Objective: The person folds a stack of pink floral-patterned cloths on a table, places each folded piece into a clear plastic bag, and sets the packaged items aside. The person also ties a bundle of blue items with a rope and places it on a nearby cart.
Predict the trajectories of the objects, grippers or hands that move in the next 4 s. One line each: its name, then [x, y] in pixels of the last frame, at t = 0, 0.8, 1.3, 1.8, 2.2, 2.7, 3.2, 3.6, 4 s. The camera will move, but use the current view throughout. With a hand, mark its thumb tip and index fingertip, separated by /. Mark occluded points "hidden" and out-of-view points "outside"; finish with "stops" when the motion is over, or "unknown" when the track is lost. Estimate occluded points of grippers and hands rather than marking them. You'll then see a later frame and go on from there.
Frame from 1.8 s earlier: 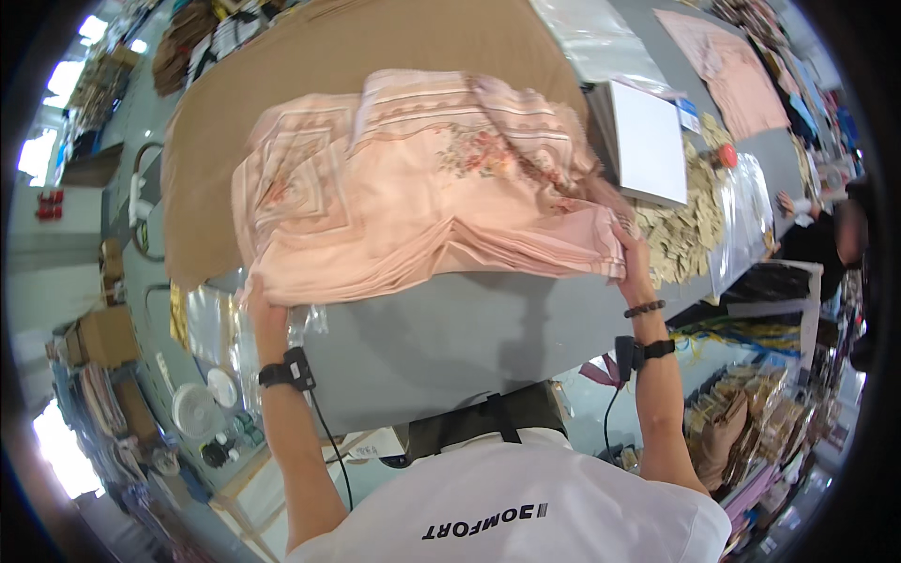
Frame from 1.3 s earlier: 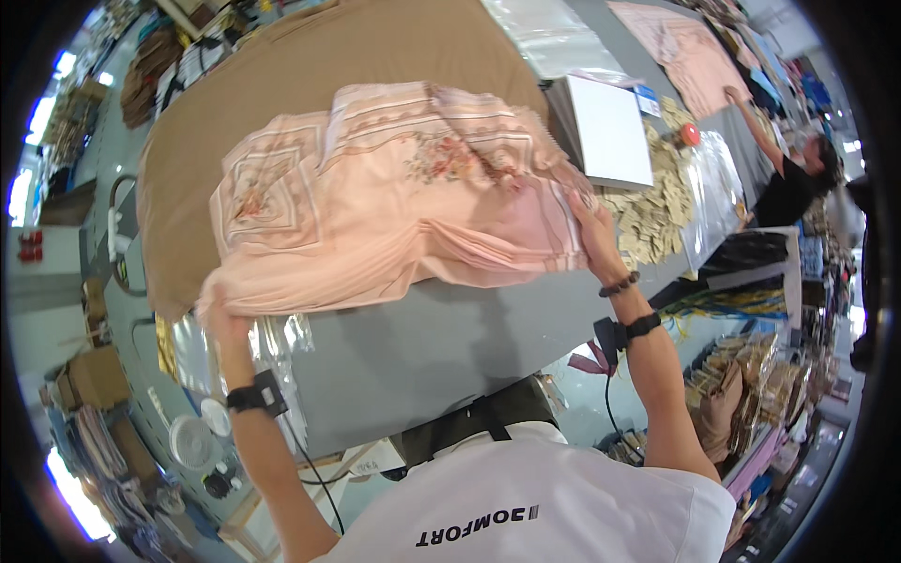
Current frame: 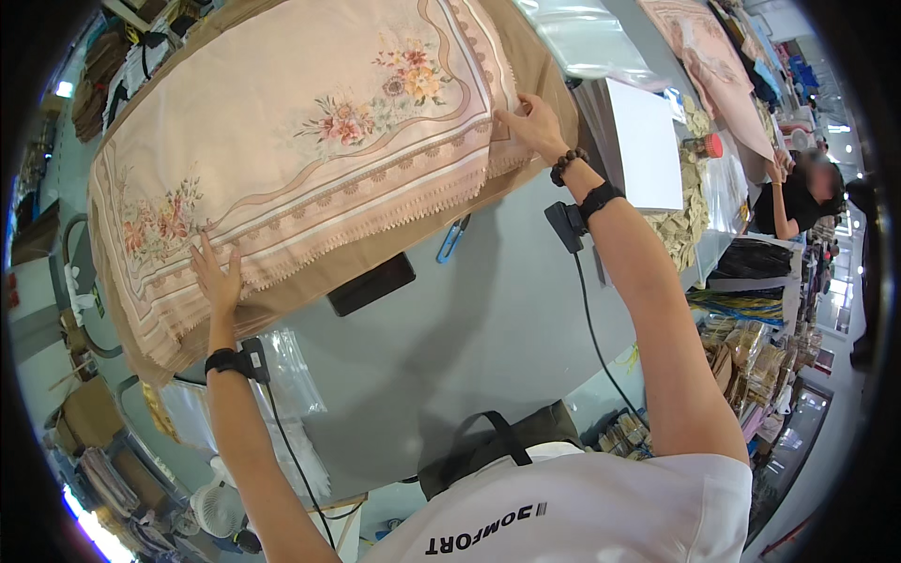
stack of pink floral scarves: [289, 127] [271, 151] [315, 160] [355, 187] [309, 171] [282, 181] stops
pink floral scarf: hidden hidden hidden hidden [309, 131] [308, 139] [330, 217] [312, 219] [347, 255]
left hand: [233, 251]/[204, 233] [256, 250]/[236, 228] [412, 469]/[406, 462] [457, 429]/[455, 429] [445, 418]/[443, 417] [458, 457]/[457, 450] [376, 257]/[392, 223] [260, 266]/[247, 255] [216, 385]/[215, 373]
right hand: [495, 115]/[518, 101] [526, 115]/[526, 121] [550, 137]/[555, 141] [543, 146]/[548, 115] [534, 134]/[533, 125] [539, 113]/[540, 104] [585, 221]/[579, 219] [672, 221]/[677, 211] [710, 190]/[710, 175]

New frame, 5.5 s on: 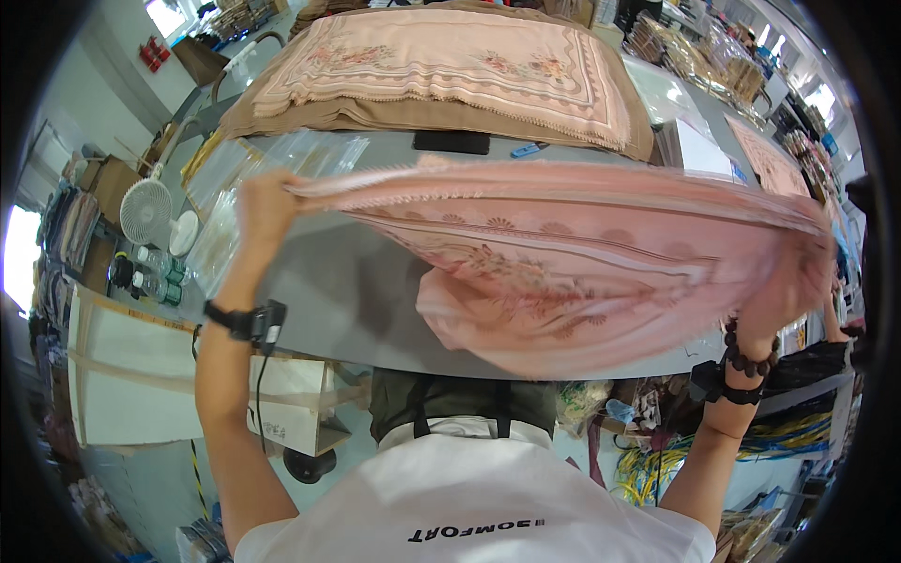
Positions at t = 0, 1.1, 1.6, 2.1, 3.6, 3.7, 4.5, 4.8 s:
pink floral scarf: [577, 260] [478, 267] [471, 268] [465, 305] [522, 280] [520, 279] [479, 283] [548, 276]
left hand: [282, 185]/[283, 177] [326, 328]/[329, 300] [357, 154]/[351, 168] [308, 226]/[307, 220] [516, 283]/[511, 250] [514, 283]/[508, 250] [351, 185]/[354, 167] [342, 183]/[346, 167]
right hand: [799, 229]/[806, 202] [619, 327]/[619, 336] [585, 157]/[587, 160] [614, 234]/[613, 223] [594, 256]/[595, 253] [586, 254]/[587, 248] [462, 302]/[461, 261] [532, 284]/[538, 247]

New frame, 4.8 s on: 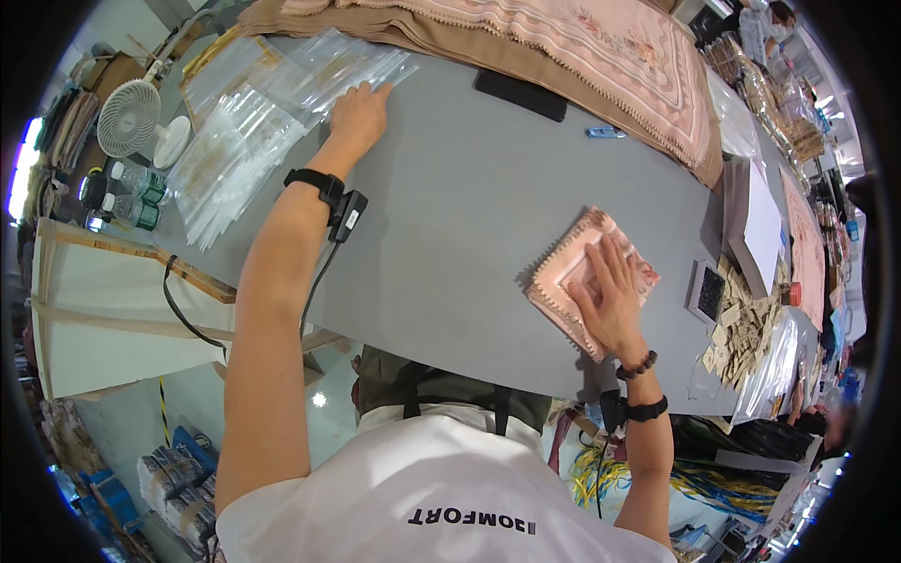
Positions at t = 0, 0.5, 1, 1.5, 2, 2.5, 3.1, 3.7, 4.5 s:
pink floral scarf: [591, 281] [609, 277] [609, 277] [585, 254] [570, 288] [476, 303] [494, 251] [469, 255] [446, 248]
clear plastic bag: [352, 82] [436, 195] [434, 196] [481, 235] [474, 225] [413, 251] [478, 226] [468, 256] [448, 252]
left hand: [373, 108]/[383, 89] [405, 243]/[406, 239] [371, 255]/[371, 246] [498, 293]/[528, 264] [515, 259]/[510, 241] [491, 244]/[490, 235] [476, 303]/[465, 319] [443, 233]/[451, 201] [455, 258]/[456, 205]
right hand: [573, 287]/[591, 247] [463, 276]/[466, 248] [476, 249]/[483, 233] [553, 243]/[555, 205] [546, 278]/[547, 251] [433, 329]/[421, 288] [458, 238]/[495, 184] [441, 258]/[459, 198] [463, 322]/[479, 238]

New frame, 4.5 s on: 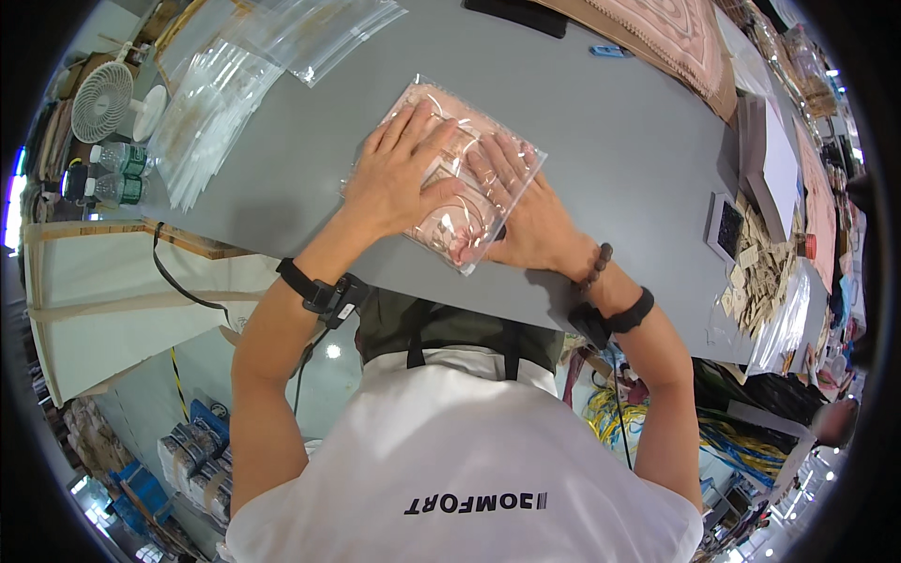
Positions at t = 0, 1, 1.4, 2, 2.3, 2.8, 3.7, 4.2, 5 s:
pink floral scarf: [443, 172] [382, 242] [173, 307] [251, 280] [248, 266] [243, 264] hidden hidden hidden
clear plastic bag: [443, 172] [374, 245] [141, 333] [236, 285] [234, 270] [232, 265] hidden hidden hidden
left hand: [454, 182]/[451, 124] [398, 318]/[404, 316] [202, 322]/[206, 318] [273, 297]/[269, 306] [277, 285]/[272, 288] [271, 272]/[255, 266] [255, 291]/[249, 281] [314, 75]/[324, 53] outside
right hand: [466, 252]/[479, 157] [477, 230]/[485, 236] [455, 220]/[459, 220] [482, 216]/[487, 215] [464, 226]/[469, 226] [465, 239]/[467, 237] [469, 209]/[467, 203] [625, 31]/[632, 31] [636, 22]/[642, 14]

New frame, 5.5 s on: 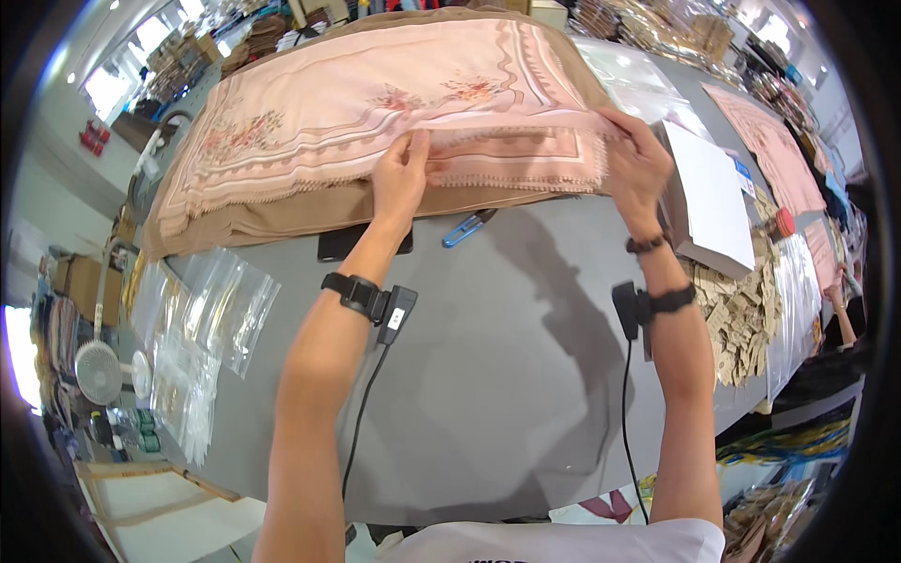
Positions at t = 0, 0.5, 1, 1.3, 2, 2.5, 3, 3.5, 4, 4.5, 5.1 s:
pink floral scarf: [401, 99] [360, 138] [350, 181] [359, 186] [369, 214] [477, 217] [467, 480] [426, 390] [339, 469] [432, 379] [423, 398]
left hand: [425, 135]/[431, 141] [222, 195]/[221, 199] [182, 252]/[183, 252] [240, 222]/[234, 225] [327, 244]/[309, 222] [309, 298]/[307, 288] [175, 380]/[182, 362] [142, 322]/[143, 301] [122, 471]/[126, 445] [257, 389]/[251, 371] [244, 371]/[246, 362]
right hand: [610, 134]/[609, 116] [768, 214]/[763, 202] [768, 221]/[766, 206] [457, 275]/[429, 259] [346, 188]/[313, 186] unknown

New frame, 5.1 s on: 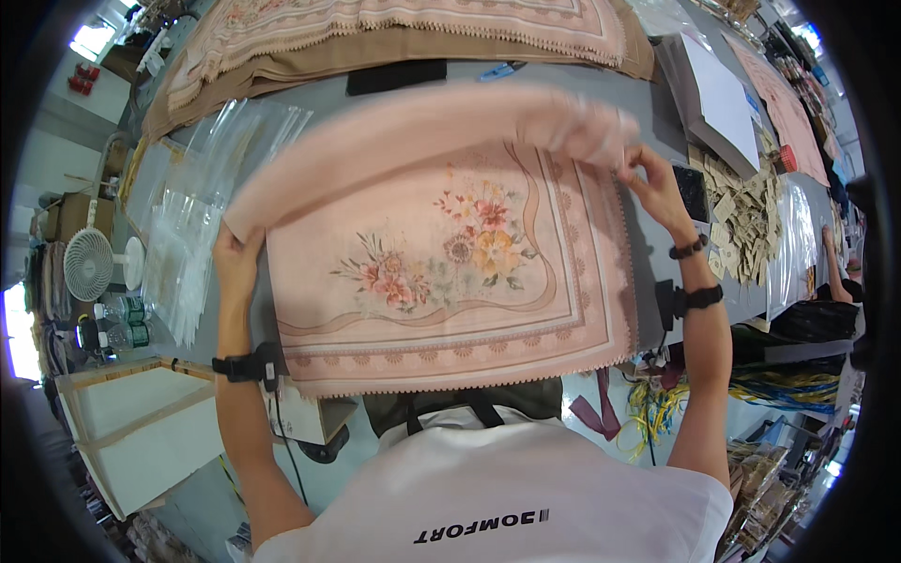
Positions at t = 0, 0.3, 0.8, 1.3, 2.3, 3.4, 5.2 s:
pink floral scarf: [443, 239] [451, 263] [444, 251] [437, 254] [437, 250] [541, 220] [427, 323]
clear plastic bag: hidden hidden hidden hidden hidden [350, 216] [352, 284]
left hand: [250, 217]/[253, 208] [265, 214]/[261, 207] [251, 278]/[237, 255] [278, 266]/[275, 250] [380, 251]/[377, 237] [310, 288]/[310, 287] [429, 256]/[423, 245]
right hand: [621, 162]/[622, 159] [600, 149]/[603, 137] [613, 229]/[611, 211] [604, 240]/[628, 216] [427, 299]/[409, 277] [397, 282]/[398, 262] [391, 350]/[376, 321]

